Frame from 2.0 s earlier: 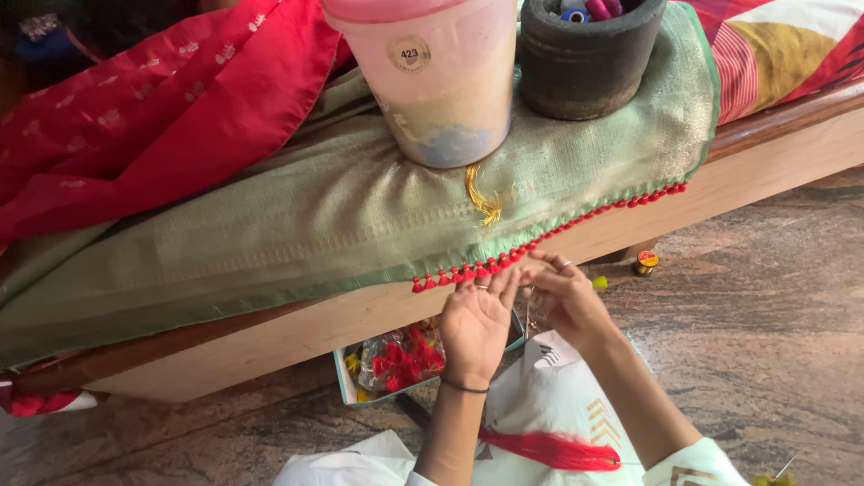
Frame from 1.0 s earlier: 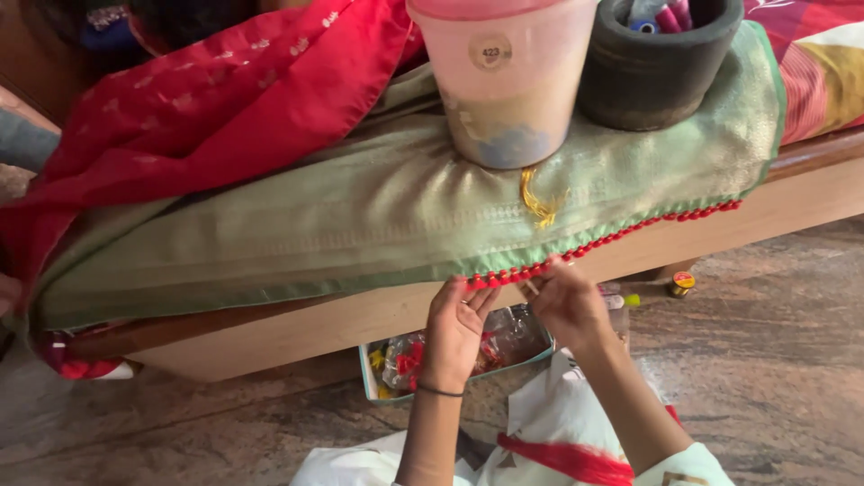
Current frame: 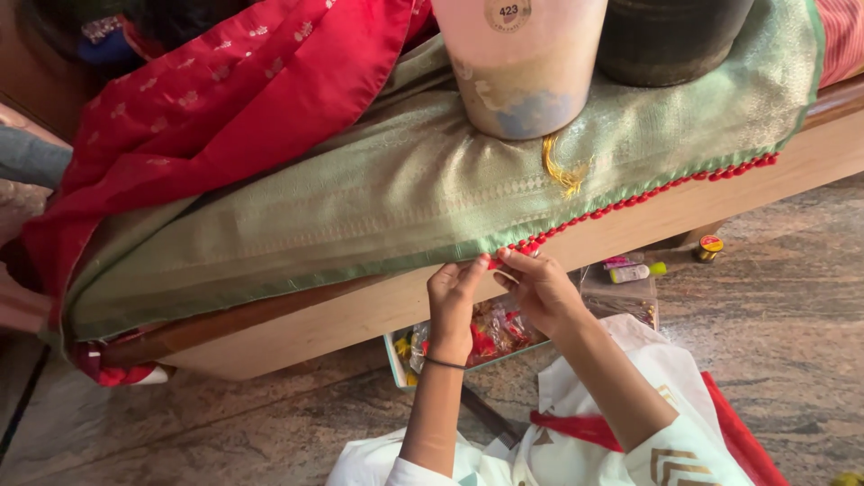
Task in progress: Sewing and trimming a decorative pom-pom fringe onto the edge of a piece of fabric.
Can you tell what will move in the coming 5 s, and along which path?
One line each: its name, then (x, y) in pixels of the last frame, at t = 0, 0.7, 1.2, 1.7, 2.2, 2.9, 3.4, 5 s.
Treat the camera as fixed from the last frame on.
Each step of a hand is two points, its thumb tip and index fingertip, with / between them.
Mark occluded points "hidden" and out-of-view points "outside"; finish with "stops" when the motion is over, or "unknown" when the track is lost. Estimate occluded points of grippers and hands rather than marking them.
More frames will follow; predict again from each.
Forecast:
green silk fabric with red tassel fringe: (432, 196) (443, 192) (461, 189) (452, 192) (448, 193) (454, 195) (437, 200) (352, 219)
plastic container with pink lid: (520, 57) (520, 57) (520, 57) (520, 57) (520, 57) (520, 57) (520, 57) (452, 68)
left hand: (481, 260)/(485, 257) (461, 258)/(482, 247) (499, 257)/(505, 252) (505, 262)/(510, 254) (513, 262)/(519, 257) (474, 276)/(502, 249) (501, 312)/(498, 299) (91, 243)/(82, 245)
right hand: (510, 252)/(507, 250) (541, 251)/(534, 247) (529, 264)/(533, 260) (578, 231)/(573, 232) (577, 236)/(572, 233) (552, 252)/(553, 244) (576, 263)/(584, 256) (497, 145)/(502, 76)

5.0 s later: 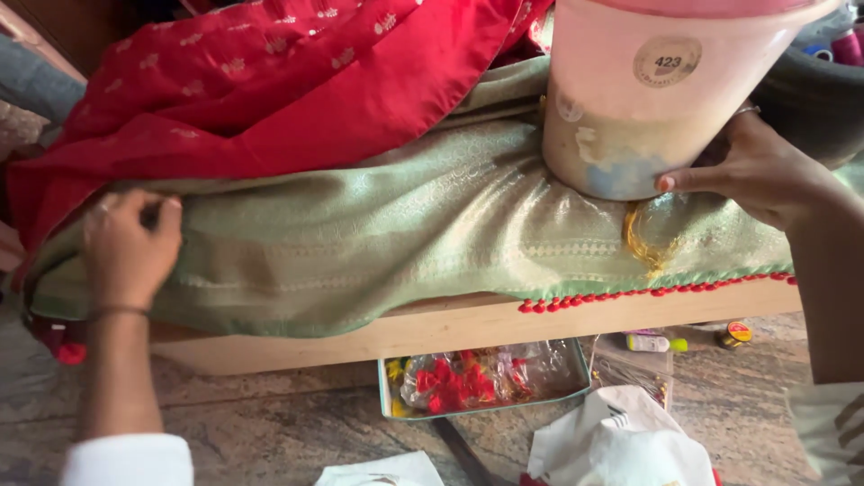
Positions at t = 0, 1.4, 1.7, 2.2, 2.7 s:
green silk fabric with red tassel fringe: (445, 229) (509, 280) (481, 266) (533, 234) (533, 234)
plastic container with pink lid: (655, 92) (396, 91) (406, 96) (406, 96) (385, 88)
yellow thread bundle: (645, 243) (541, 252) (491, 230) stops
left hand: (174, 206)/(160, 206) (49, 268)/(50, 268) (63, 296)/(61, 287) (212, 138)/(143, 90) (383, 222)/(304, 118)
right hand: (664, 186)/(676, 111) (418, 225)/(456, 113) (453, 206)/(460, 133) unknown

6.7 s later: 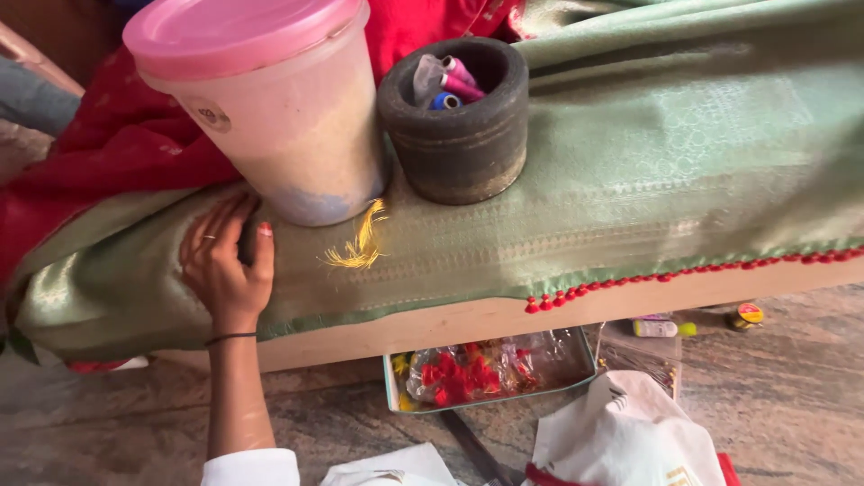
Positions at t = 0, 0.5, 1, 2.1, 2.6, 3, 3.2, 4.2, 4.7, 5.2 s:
green silk fabric with red tassel fringe: (486, 243) (499, 244) (509, 236) (337, 394) stops
brown comb: (470, 446) (470, 446) (470, 446) (470, 446) (470, 446) (486, 443) (498, 446) outside outside outside

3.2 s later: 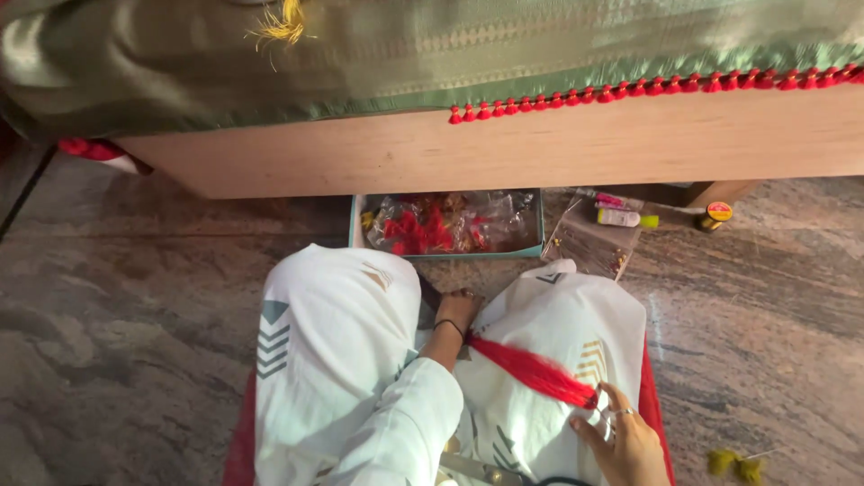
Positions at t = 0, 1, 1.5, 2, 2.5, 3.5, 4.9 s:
brown comb: (432, 293) (371, 346) (328, 383) (325, 379) (321, 381) (331, 389) (350, 390)
left hand: (471, 306)/(472, 302) (317, 423)/(325, 410) (328, 379)/(331, 365) (320, 371)/(325, 367) (318, 359)/(323, 355) (317, 362)/(322, 357) (333, 362)/(330, 357)
right hand: (573, 424)/(608, 387) (486, 254)/(488, 252) (491, 261)/(494, 263) (471, 269)/(476, 268) (428, 240)/(427, 243) (498, 268)/(506, 267) (483, 274)/(482, 269)

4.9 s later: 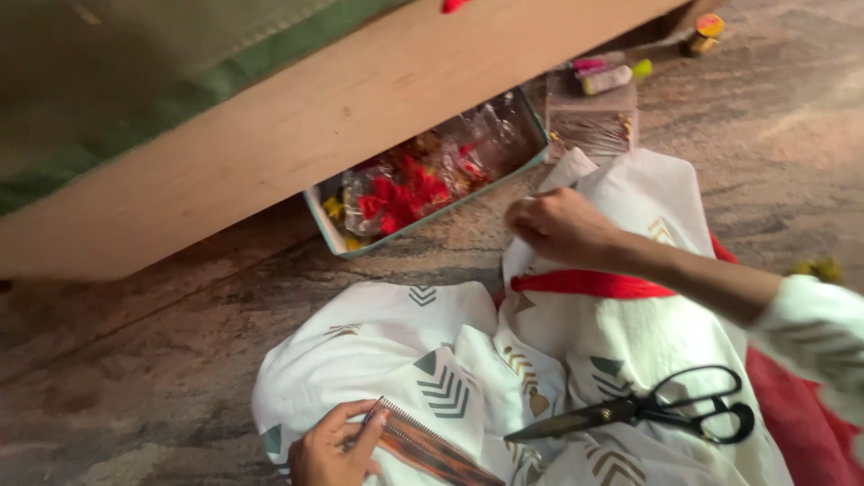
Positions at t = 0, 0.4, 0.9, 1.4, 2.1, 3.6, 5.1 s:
red silk thread bundle with needle: (594, 283) (593, 284) (615, 256) (653, 94) (798, 83) (580, 266) (561, 287)
brown comb: (435, 448) (500, 418) (656, 409) (656, 409) (757, 286) (714, 285) (708, 282)
left hand: (386, 420)/(378, 415) (476, 364)/(452, 350) (644, 236)/(647, 208) outside (744, 73)/(753, 95) (517, 311)/(532, 308) (502, 333)/(510, 323)
right hand: (517, 227)/(512, 221) (696, 272)/(691, 258) (692, 240)/(689, 233) (568, 326)/(545, 309) (560, 393)/(538, 380) (654, 230)/(648, 233) (643, 247)/(634, 226)

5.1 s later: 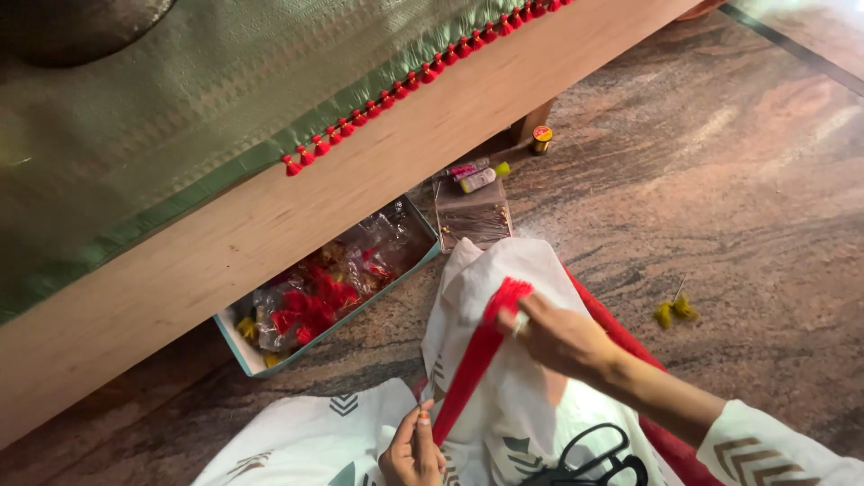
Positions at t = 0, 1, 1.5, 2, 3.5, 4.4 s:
green silk fabric with red tassel fringe: (203, 108) (203, 108) (203, 108) (203, 108) (203, 108) (219, 115)
red silk thread bundle with needle: (475, 358) (487, 343) (477, 343) (483, 333) (403, 275) (390, 239)
brown comb: (543, 364) (553, 326) (556, 316) (545, 281) hidden hidden
left hand: (425, 419)/(432, 406) (439, 411)/(438, 397) (439, 413)/(436, 403) (438, 390)/(435, 392) (272, 210)/(282, 199) (298, 195)/(312, 194)
right hand: (531, 313)/(519, 295) (547, 300)/(540, 295) (544, 308)/(527, 277) (551, 284)/(549, 289) (368, 213)/(360, 212) (359, 214)/(354, 209)

